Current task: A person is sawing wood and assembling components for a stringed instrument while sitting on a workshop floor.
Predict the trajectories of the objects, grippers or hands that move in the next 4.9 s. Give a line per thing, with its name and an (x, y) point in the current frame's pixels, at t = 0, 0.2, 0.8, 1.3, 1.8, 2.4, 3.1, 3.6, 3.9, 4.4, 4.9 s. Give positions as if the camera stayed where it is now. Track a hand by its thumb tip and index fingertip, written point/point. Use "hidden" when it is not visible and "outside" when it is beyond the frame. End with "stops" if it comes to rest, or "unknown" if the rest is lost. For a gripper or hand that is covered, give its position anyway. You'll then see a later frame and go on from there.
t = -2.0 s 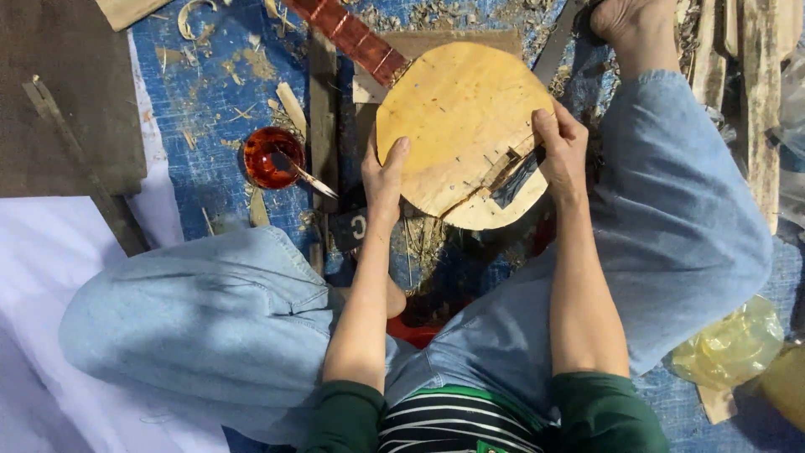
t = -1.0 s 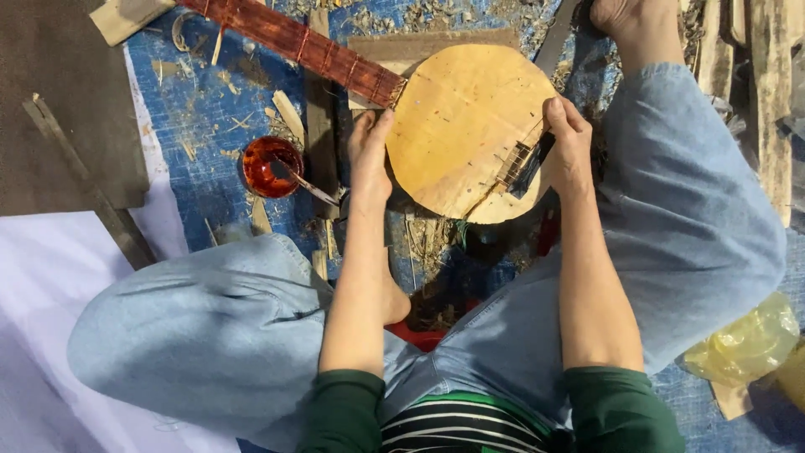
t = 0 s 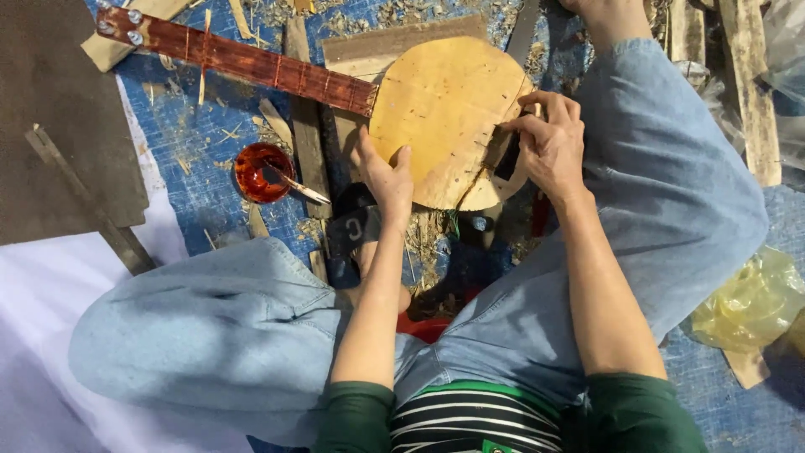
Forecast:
right hand: (524, 128)/(504, 128) (527, 139)/(506, 131) (506, 130)/(509, 126) (508, 131)/(507, 126) (499, 140)/(507, 138) (497, 144)/(503, 140) (495, 157)/(496, 151) (492, 155)/(498, 152) (487, 157)/(494, 154) (483, 163)/(488, 162) (541, 133)/(550, 116)

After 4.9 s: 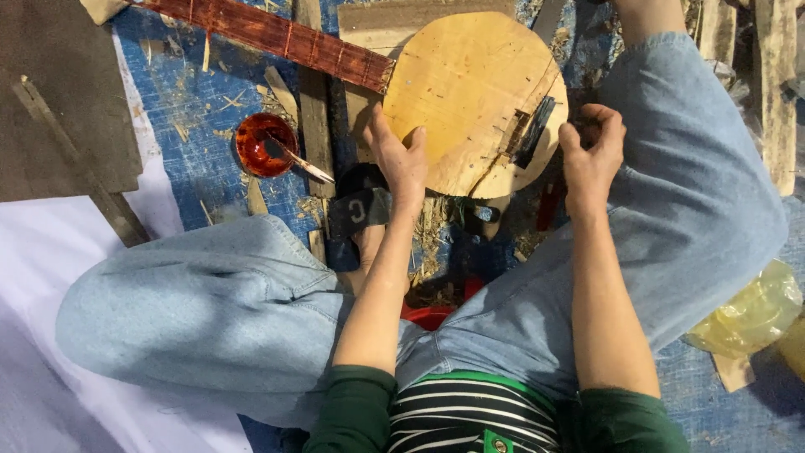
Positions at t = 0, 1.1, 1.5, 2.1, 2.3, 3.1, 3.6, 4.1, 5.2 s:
round-bodied wooden stringed instrument with red neck: (464, 102) (476, 99) (480, 98) (480, 90) (478, 86) (479, 116) (481, 119) (482, 123) (435, 143)
left hand: (423, 130)/(378, 104) (360, 101)/(347, 92) (372, 101)/(371, 99) (373, 116)/(346, 79) (388, 128)/(324, 88) (424, 150)/(354, 93) (431, 153)/(363, 84) (423, 162)/(357, 87) (372, 143)/(298, 119)
right hand: (564, 128)/(576, 111) (577, 86)/(568, 72) (582, 86)/(571, 70) (603, 76)/(576, 79) (599, 74)/(582, 54) (591, 92)/(580, 100) (584, 111)/(554, 103) (587, 123)/(550, 107) (577, 152)/(526, 130)

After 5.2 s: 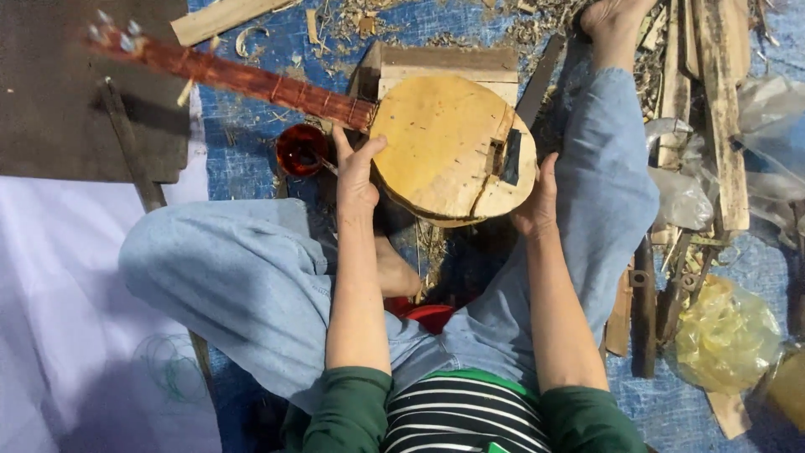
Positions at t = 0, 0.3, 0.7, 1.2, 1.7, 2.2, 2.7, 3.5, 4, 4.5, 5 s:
round-bodied wooden stringed instrument with red neck: (443, 142) (439, 135) (436, 126) (411, 136) (417, 154) (419, 137) (420, 72) outside outside outside outside
left hand: (392, 132)/(334, 117) (380, 136)/(328, 127) (364, 143)/(318, 116) (332, 164)/(313, 133) (334, 168)/(315, 132) (350, 137)/(319, 97) (365, 73)/(305, 51) outside outside outside outside
right hand: (558, 155)/(517, 144) (553, 157)/(517, 146) (521, 179)/(529, 132) (502, 210)/(525, 134) (498, 201)/(528, 128) (515, 152)/(519, 114) (552, 134)/(539, 128) (563, 110)/(546, 104) (518, 97)/(499, 90) outside outside

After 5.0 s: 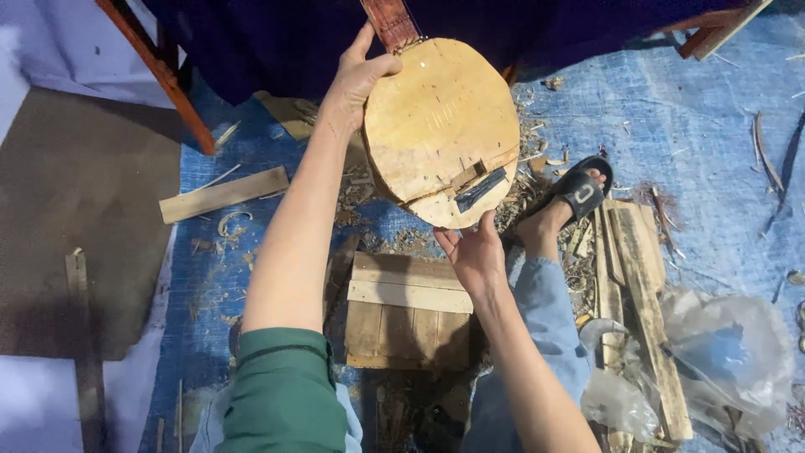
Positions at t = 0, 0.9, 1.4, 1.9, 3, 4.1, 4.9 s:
round-bodied wooden stringed instrument with red neck: (439, 126) (446, 128) (434, 101) (354, 2) (360, 10) (393, 109) (394, 125)
left hand: (397, 63)/(380, 9) (397, 61)/(369, 32) (367, 59)/(353, 44) (304, 36)/(338, 29) (335, 15)/(332, 4) (362, 155)/(353, 133) (365, 176)/(357, 151)
right hand: (485, 212)/(461, 208) (490, 216)/(467, 210) (490, 202)/(473, 194) (445, 68)/(453, 66) (450, 72)/(435, 70) (427, 185)/(428, 174) (426, 198)/(429, 189)

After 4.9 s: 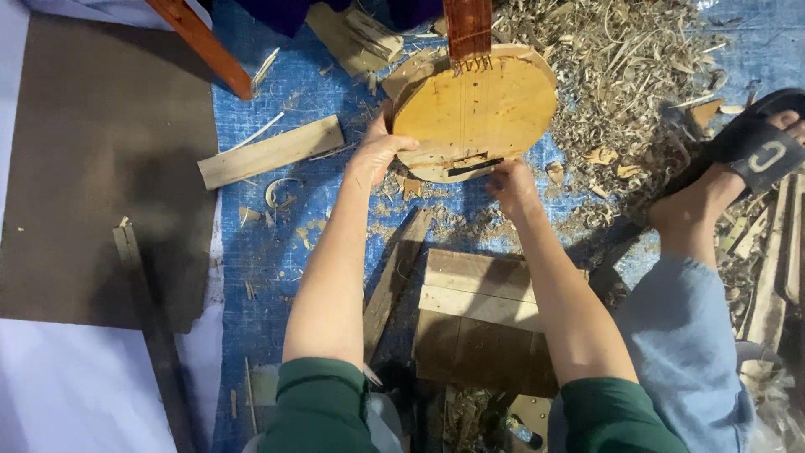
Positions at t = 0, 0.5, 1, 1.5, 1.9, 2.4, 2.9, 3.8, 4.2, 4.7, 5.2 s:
round-bodied wooden stringed instrument with red neck: (474, 107) (488, 130) stops
left hand: (419, 148)/(409, 110) (358, 167)/(358, 117) (455, 254)/(455, 215) (483, 348)/(461, 313) (478, 353)/(464, 315) (496, 357)/(471, 321) (539, 398)/(526, 358) (468, 404)/(460, 372) (484, 397)/(477, 367) (489, 387)/(485, 352) (484, 372)/(482, 342)
right hand: (497, 166)/(501, 148) (602, 169)/(616, 150) (586, 370)/(589, 337) (620, 452)/(626, 433) (618, 423)/(646, 384) (629, 302)/(661, 275) (617, 312)/(649, 288) (625, 351)/(680, 329) (625, 347)/(688, 327) (631, 347)/(675, 328) (628, 376)/(629, 357)

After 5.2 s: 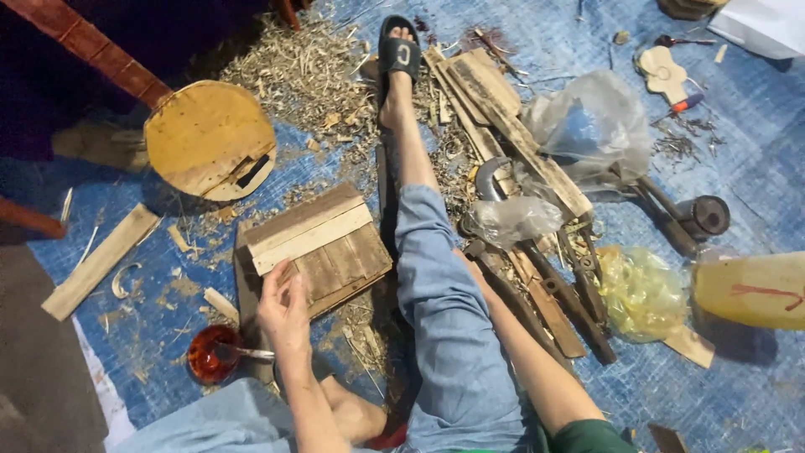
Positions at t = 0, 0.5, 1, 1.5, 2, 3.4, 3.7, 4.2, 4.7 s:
long weathered wooden plank: (518, 136) (518, 136) (518, 136) (518, 136) (518, 136) (496, 145) (454, 168) stops
small crumpled clear plastic bag: (513, 219) (513, 219) (513, 219) (513, 219) (513, 219) (501, 241) (502, 234) (512, 228) (512, 228)
left hand: (301, 278)/(286, 260) (303, 284)/(286, 265) (292, 294)/(277, 274) (291, 292)/(276, 275) (299, 293)/(286, 275) (306, 293)/(290, 276) stops
right hand: (454, 240)/(461, 233) (460, 269)/(457, 262) (650, 288)/(641, 278) (411, 50)/(390, 51) (417, 53)/(414, 49) (513, 219)/(523, 205) (518, 219)/(534, 201) (578, 256)/(590, 256) (544, 253)/(559, 236)

